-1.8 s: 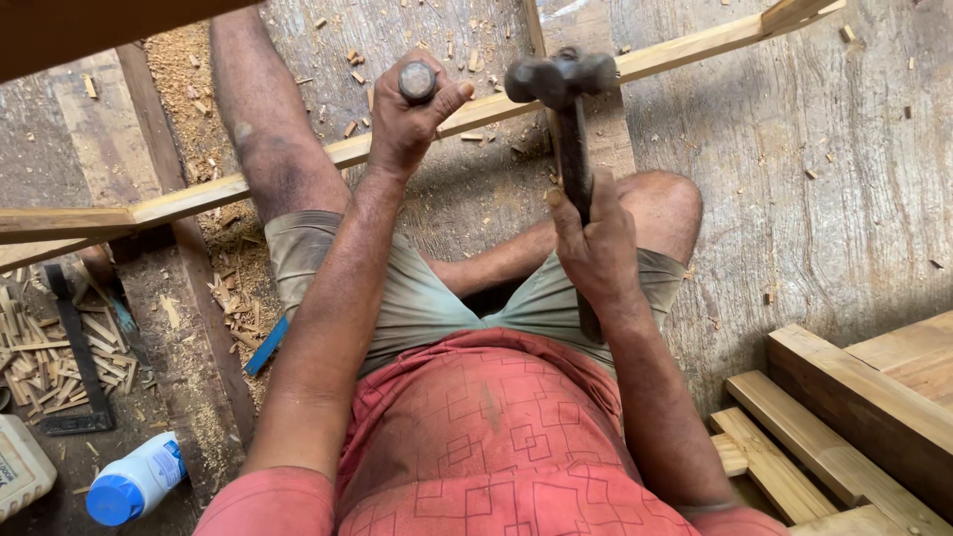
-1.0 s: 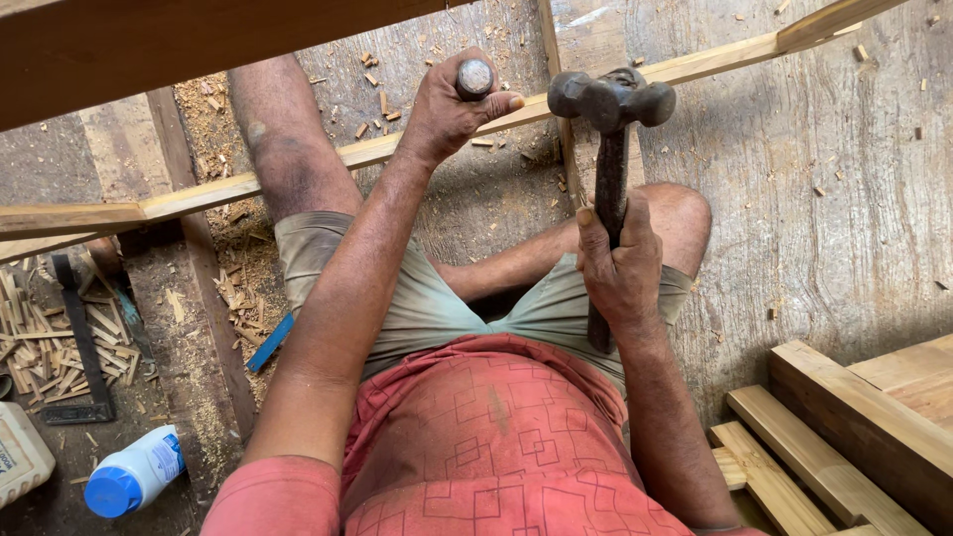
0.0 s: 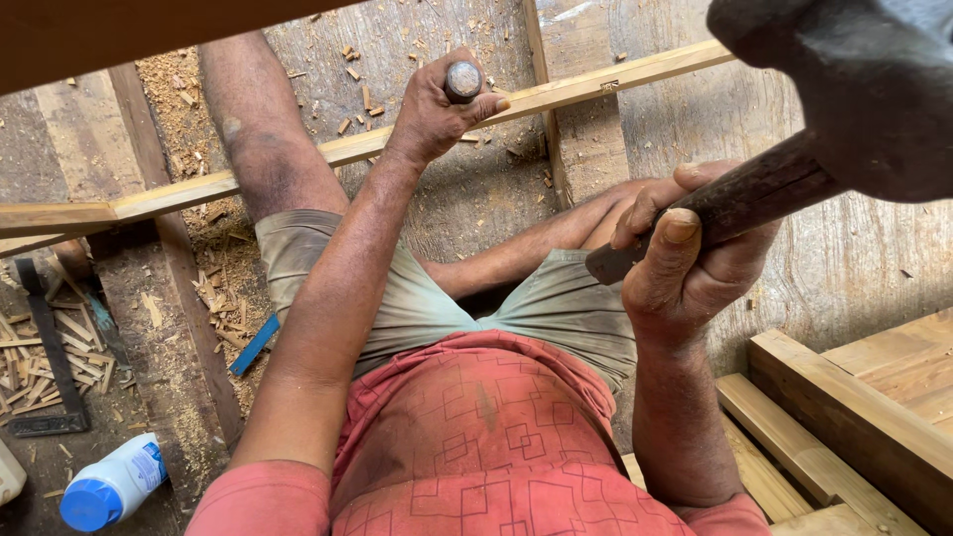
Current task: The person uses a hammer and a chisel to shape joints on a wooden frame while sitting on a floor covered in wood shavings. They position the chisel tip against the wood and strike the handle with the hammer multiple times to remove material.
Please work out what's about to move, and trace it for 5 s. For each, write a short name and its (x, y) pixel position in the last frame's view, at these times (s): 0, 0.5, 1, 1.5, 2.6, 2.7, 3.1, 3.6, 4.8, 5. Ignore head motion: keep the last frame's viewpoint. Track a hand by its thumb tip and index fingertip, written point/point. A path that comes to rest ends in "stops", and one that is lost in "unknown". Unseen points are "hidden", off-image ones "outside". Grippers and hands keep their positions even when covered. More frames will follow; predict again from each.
ball-peen hammer with dark handle: (782, 179) (728, 176) (551, 145) (732, 181) (601, 167) (600, 167) (597, 168) (685, 182) (603, 133) (566, 134)
chisel with round-topped handle: (460, 92) (463, 93) (470, 94) (482, 91) (456, 71) (453, 77) (447, 80) (454, 85) (466, 82) (452, 81)
left hand: (507, 102)/(481, 94) (508, 109)/(485, 92) (519, 118)/(506, 67) (530, 112)/(507, 93) (505, 74)/(481, 69) (500, 80)/(474, 77) (496, 85)/(472, 80) (500, 93)/(478, 86) (512, 100)/(487, 87) (501, 90)/(478, 81)
right hand: (676, 222)/(697, 184) (643, 222)/(661, 190) (539, 188)/(551, 175) (619, 178)/(637, 163) (569, 212)/(591, 193) (567, 215)/(593, 193) (564, 216)/(587, 194) (590, 192)/(612, 175) (543, 163)/(573, 145) (538, 179)/(567, 160)

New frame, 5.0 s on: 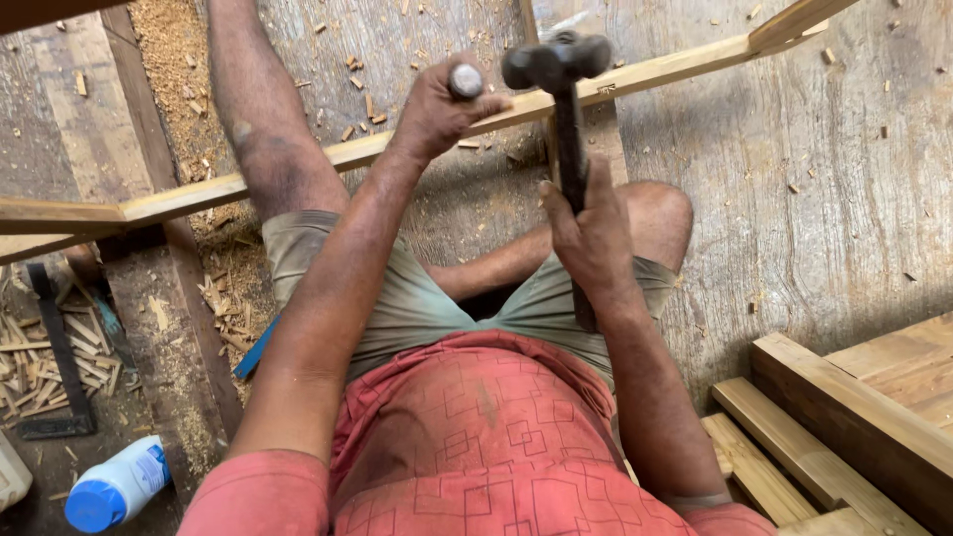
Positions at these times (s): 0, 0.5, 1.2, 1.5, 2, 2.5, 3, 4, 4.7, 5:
ball-peen hammer with dark handle: (570, 141) (591, 174) (657, 169) (648, 186) (699, 224) (584, 183) (571, 203) (580, 147) (539, 118) (544, 150)
chisel with round-topped handle: (460, 92) (410, 87) (420, 92) (425, 99) (446, 103) (423, 107) (418, 106) (426, 98) (439, 86) (403, 98)
left hand: (507, 100)/(485, 93) (437, 52)/(425, 62) (460, 71)/(440, 78) (466, 89)/(448, 89) (493, 108)/(466, 106) (455, 76)/(443, 99) (444, 79)/(431, 97) (467, 89)/(451, 92) (484, 82)/(463, 79) (424, 62)/(415, 79)
right hand: (543, 184)/(571, 166) (562, 215)/(583, 198) (597, 215)/(629, 185) (566, 202)/(594, 182) (580, 187)/(611, 163) (566, 241)/(593, 196) (562, 259)/(593, 214) (548, 182)/(596, 140) (522, 167)/(544, 141) (535, 211)/(562, 190)

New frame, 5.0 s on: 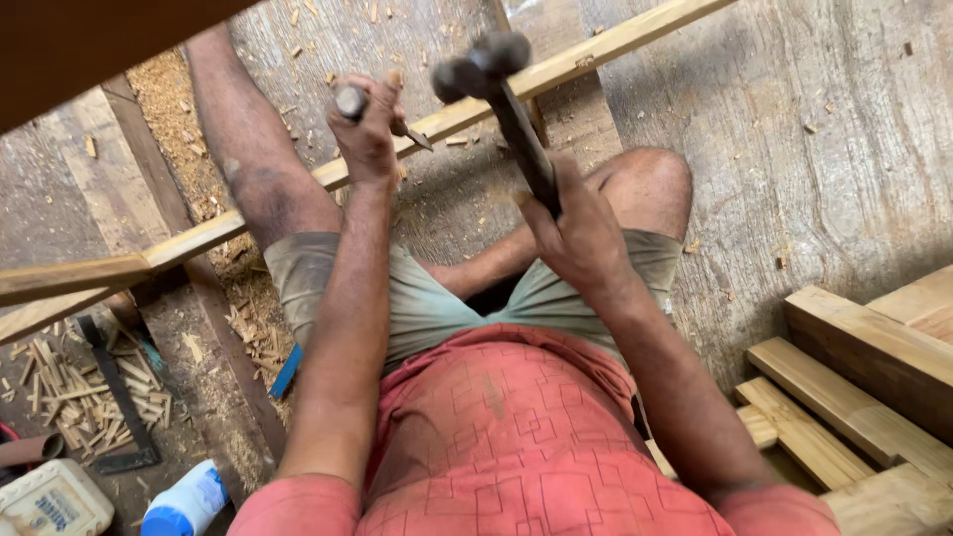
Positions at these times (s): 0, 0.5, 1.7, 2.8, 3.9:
ball-peen hammer with dark handle: (518, 137) (549, 182) (488, 125) (569, 189) (589, 157)
chisel with round-topped handle: (378, 118) (392, 129) (408, 98) (399, 134) (424, 102)
left hand: (387, 77)/(385, 95) (414, 97)/(407, 118) (448, 95)/(440, 75) (422, 102)/(414, 126) (470, 96)/(446, 105)
right hand: (522, 202)/(547, 173) (543, 230)/(567, 195) (506, 177)/(523, 151) (558, 240)/(581, 204) (529, 182)/(560, 148)

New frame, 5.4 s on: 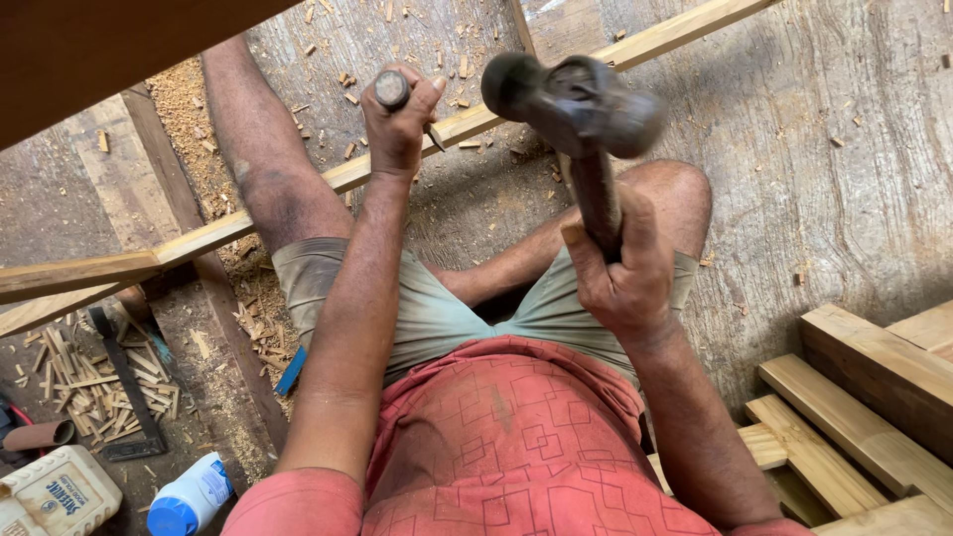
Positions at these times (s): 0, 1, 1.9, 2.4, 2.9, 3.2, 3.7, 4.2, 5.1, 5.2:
ball-peen hammer with dark handle: (593, 179) (505, 128) (574, 173) (568, 180) (608, 172) (496, 111) (526, 110) (510, 114) (562, 178) (560, 183)
chisel with round-topped handle: (407, 107) (421, 103) (408, 122) (409, 126) (419, 108) (420, 96) (432, 89) (441, 93) (405, 129) (405, 129)
left hand: (434, 80)/(428, 96) (468, 90)/(455, 86) (434, 95)/(425, 114) (433, 98)/(426, 117) (450, 90)/(441, 103) (464, 74)/(449, 76) (481, 87)/(455, 90) (489, 90)/(469, 93) (434, 103)/(420, 118) (433, 101)/(421, 116)
right hand: (568, 231)/(599, 195) (520, 179)/(540, 138) (564, 227)/(589, 195) (560, 233)/(585, 199) (566, 213)/(608, 166) (520, 179)/(542, 145) (535, 174)/(557, 141) (526, 179)/(547, 148) (558, 234)/(579, 204) (555, 236)/(577, 204)

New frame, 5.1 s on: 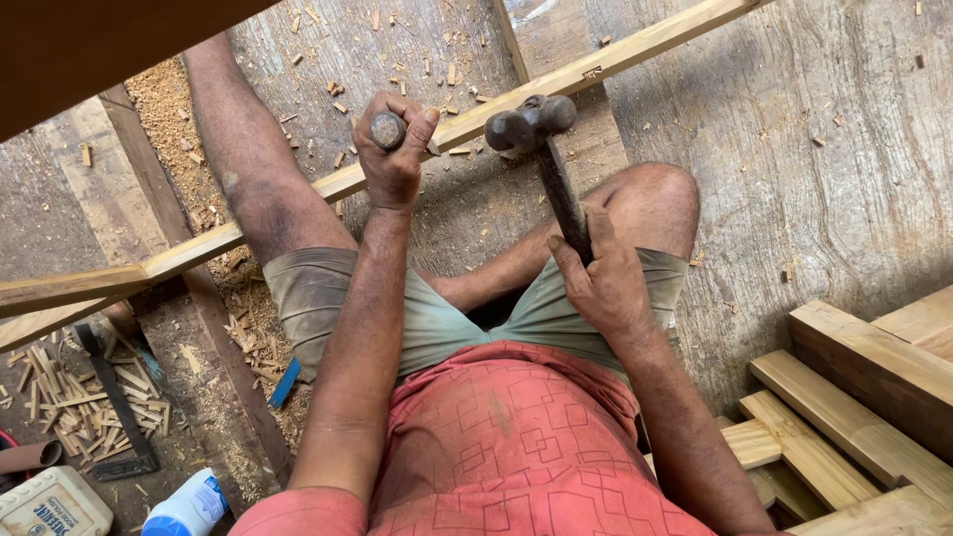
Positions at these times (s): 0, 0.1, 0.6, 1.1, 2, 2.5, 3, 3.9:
ball-peen hammer with dark handle: (557, 186) (555, 190) (595, 156) (555, 118) (496, 132) (573, 178) (574, 183) (507, 130)
chisel with round-topped handle: (402, 137) (402, 138) (424, 107) (429, 101) (427, 108) (404, 126) (413, 117) (433, 104)
left hand: (430, 112)/(417, 126) (429, 110)/(417, 124) (468, 86)/(446, 97) (476, 95)/(456, 100) (473, 92)/(461, 98) (433, 98)/(421, 117) (444, 97)/(431, 112) (472, 91)/(461, 88)
right hand: (553, 240)/(573, 211) (551, 242)/(571, 211) (569, 223)/(591, 189) (549, 182)/(573, 148) (514, 188)/(532, 161) (561, 235)/(586, 202) (559, 240)/(586, 203) (507, 182)/(529, 150)

